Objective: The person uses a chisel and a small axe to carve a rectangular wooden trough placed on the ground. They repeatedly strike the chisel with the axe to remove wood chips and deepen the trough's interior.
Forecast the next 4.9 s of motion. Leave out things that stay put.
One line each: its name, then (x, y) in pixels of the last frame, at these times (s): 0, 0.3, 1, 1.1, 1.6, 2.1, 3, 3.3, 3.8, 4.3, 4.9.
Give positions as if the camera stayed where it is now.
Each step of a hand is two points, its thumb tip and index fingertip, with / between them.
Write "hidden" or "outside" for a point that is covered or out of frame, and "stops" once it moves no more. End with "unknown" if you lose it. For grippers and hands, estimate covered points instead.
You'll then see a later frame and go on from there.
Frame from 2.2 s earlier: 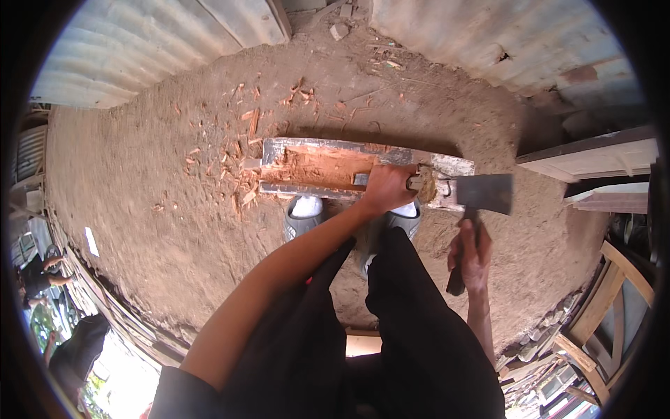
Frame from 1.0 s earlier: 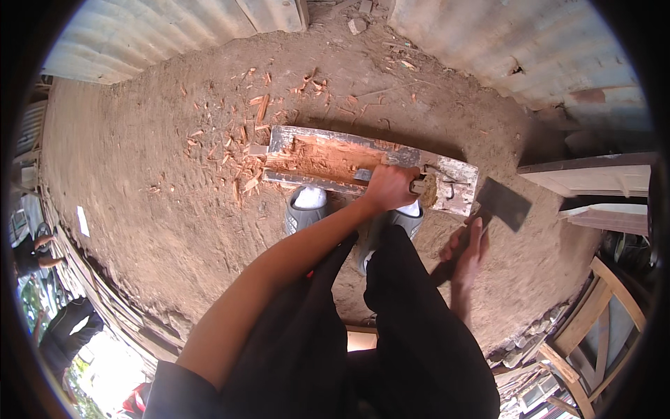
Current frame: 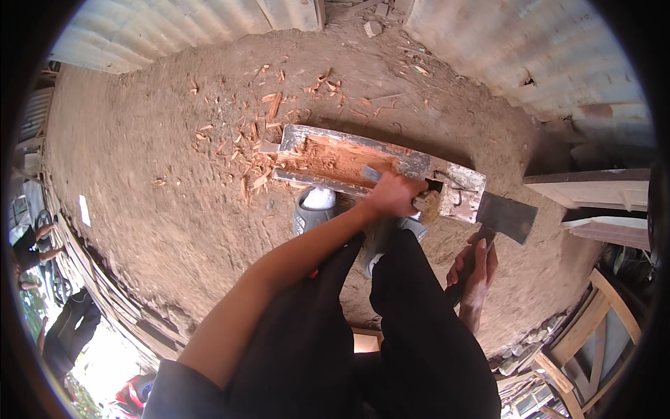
wooden-handled chisel: (417, 199) (429, 193) (436, 196) (431, 205) (434, 189) (426, 180) (432, 188) stops
small axe with dark handle: (491, 233) (487, 233) (477, 232) (478, 233) (490, 234) (495, 230) (484, 234) (490, 237) (487, 227) (491, 236) (503, 225)
left hand: (422, 206)/(419, 193) (428, 201)/(429, 187) (430, 204)/(435, 190) (422, 212)/(429, 200) (431, 196)/(433, 184) (422, 186)/(427, 173) (426, 194)/(434, 183) (438, 196)/(436, 184) (435, 196)/(431, 184) (431, 196)/(434, 182) (430, 194)/(430, 182)
right hand: (486, 238)/(471, 241) (484, 239)/(469, 240) (473, 239)/(459, 240) (475, 241)/(459, 242) (481, 237)/(471, 238) (489, 233)/(475, 231) (466, 231)/(458, 230) (474, 231)/(467, 230) (480, 229)/(469, 234) (477, 231)/(465, 238) (492, 226)/(478, 231)

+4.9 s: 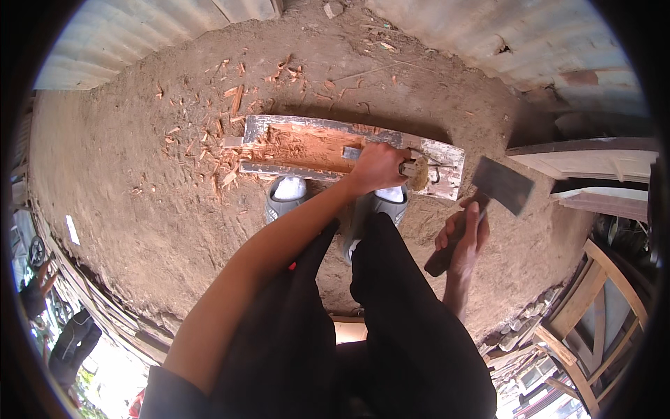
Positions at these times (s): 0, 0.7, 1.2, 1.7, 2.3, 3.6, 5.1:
wooden-handled chisel: (405, 168) (399, 167) (398, 166) (396, 163) (394, 165) (393, 160) (406, 171)
small axe with dark handle: (485, 201) (456, 206) (476, 203) (471, 206) (446, 198) (481, 193) (471, 212)
left hand: (405, 174)/(404, 162) (397, 170)/(398, 160) (396, 173)/(396, 160) (393, 170)/(394, 157) (392, 171)/(389, 160) (395, 167)/(387, 157) (400, 178)/(408, 164)
right hand: (473, 203)/(458, 210) (447, 212)/(440, 217) (465, 205)/(454, 206) (446, 205)/(438, 207) (438, 207)/(431, 214) (473, 195)/(462, 194) (465, 223)/(455, 219)

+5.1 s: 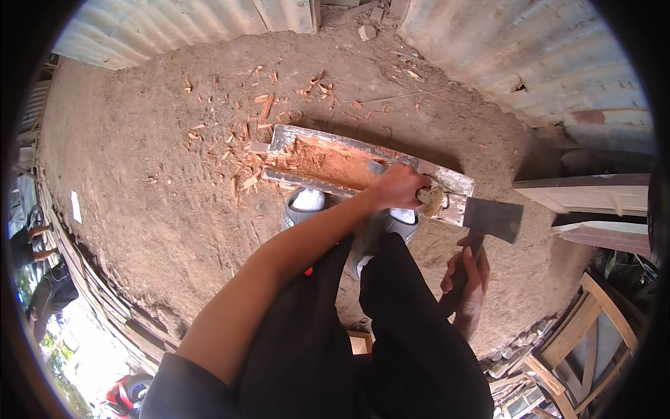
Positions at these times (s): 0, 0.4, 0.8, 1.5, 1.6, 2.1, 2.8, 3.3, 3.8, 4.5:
wooden-handled chisel: (421, 194) (425, 184) (424, 186) (425, 180) (425, 180) (425, 181) (423, 181) (425, 183) (419, 189) (418, 178)
small axe with dark handle: (478, 237) (483, 239) (478, 231) (478, 225) (488, 231) (465, 219) (469, 222) (468, 226) (462, 225) (457, 219)
left hand: (414, 200)/(423, 188) (422, 192)/(430, 179) (419, 193)/(427, 181) (418, 187)/(430, 172) (419, 186)/(430, 171) (420, 190)/(429, 176) (418, 187)/(423, 176) (428, 189)/(426, 180) (413, 198)/(417, 184) (418, 184)/(425, 172)
right hand: (472, 246)/(463, 243) (475, 245)/(467, 242) (470, 240)/(460, 236) (465, 225)/(460, 227) (473, 226)/(466, 226) (455, 226)/(451, 228) (457, 225)/(451, 228) (453, 226)/(447, 230) (454, 233)/(448, 240) (450, 227)/(447, 227)

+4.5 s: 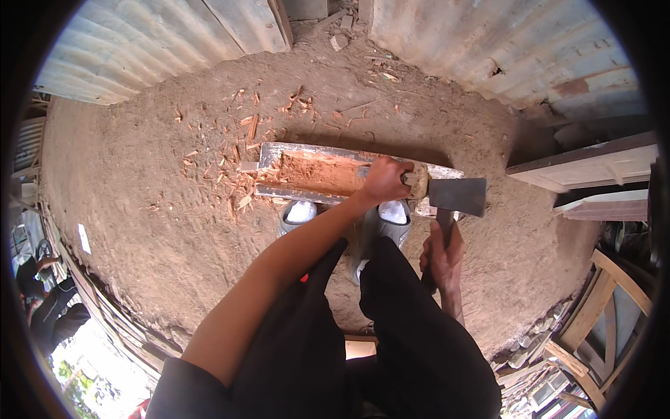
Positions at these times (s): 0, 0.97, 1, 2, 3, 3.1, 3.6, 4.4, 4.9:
wooden-handled chisel: (405, 178) (417, 182) (416, 182) (407, 178) (390, 173) (387, 177) (382, 183) (394, 173) (389, 171)
small axe with dark handle: (447, 214) (494, 218) (480, 218) (453, 211) (428, 204) (431, 204) (436, 204) (462, 206) (461, 206)
left hand: (406, 184)/(412, 171) (414, 189)/(415, 178) (414, 190)/(414, 179) (406, 183)/(408, 171) (395, 177)/(392, 167) (389, 180)/(386, 170) (381, 190)/(379, 178) (395, 180)/(395, 167) (393, 176)/(388, 166)
right hand: (439, 222)/(438, 223) (481, 216)/(473, 219) (469, 219)/(463, 223) (446, 218)/(441, 227) (422, 215)/(421, 219) (423, 213)/(422, 219) (427, 215)/(423, 219) (441, 213)/(433, 215) (441, 209)/(435, 211)

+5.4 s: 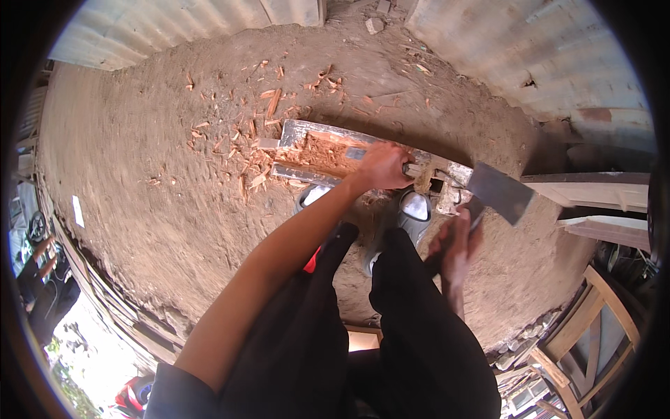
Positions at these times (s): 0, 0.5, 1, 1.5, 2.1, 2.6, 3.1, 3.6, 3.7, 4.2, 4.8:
wooden-handled chisel: (408, 170) (399, 156) (399, 155) (397, 156) (384, 161) (423, 186) (428, 175) (422, 165) (423, 168) (425, 175) (420, 169)
small axe with dark handle: (481, 206) (445, 199) (467, 200) (447, 192) (433, 187) (469, 208) (478, 217) (486, 220) (490, 221) (482, 214) (479, 208)
left hand: (404, 178)/(410, 161) (402, 167)/(406, 150) (399, 164)/(403, 146) (397, 163)/(400, 145) (386, 165)/(386, 151) (422, 189)/(424, 178) (422, 183)/(434, 164) (423, 173)/(427, 160) (421, 175)/(426, 163) (420, 183)/(422, 171) (417, 179)/(418, 167)
right hand: (462, 210)/(454, 210) (441, 210)/(436, 216) (443, 202)/(436, 207) (438, 202)/(434, 211) (428, 199)/(424, 206) (464, 215)/(451, 218) (473, 226)/(462, 228) (479, 229)/(467, 229) (483, 229)/(470, 227) (464, 219)/(456, 220) (465, 213)/(455, 216)

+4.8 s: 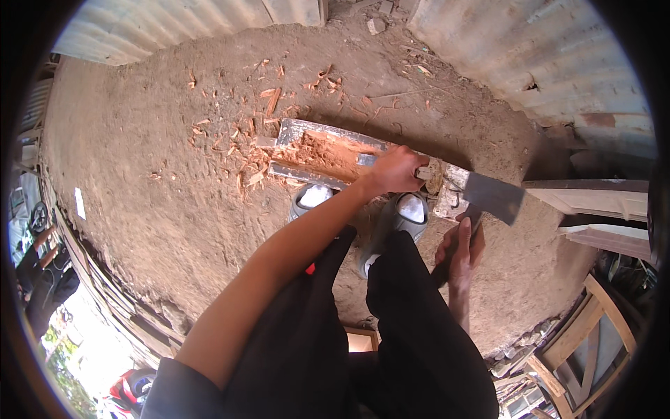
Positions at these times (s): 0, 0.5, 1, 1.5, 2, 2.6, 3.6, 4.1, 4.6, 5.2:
small axe with dark handle: (477, 213) (450, 213) (486, 219) (472, 212) (474, 212) (487, 224) (465, 211) (474, 210) (459, 203) (479, 211)
right hand: (462, 217)/(453, 220) (447, 220)/(439, 227) (480, 226)/(465, 224) (464, 219)/(455, 220) (463, 213)/(455, 217) (469, 227)/(460, 227) (459, 221)/(453, 220) (461, 216)/(456, 221) (459, 210)/(452, 215) (470, 209)/(457, 212)

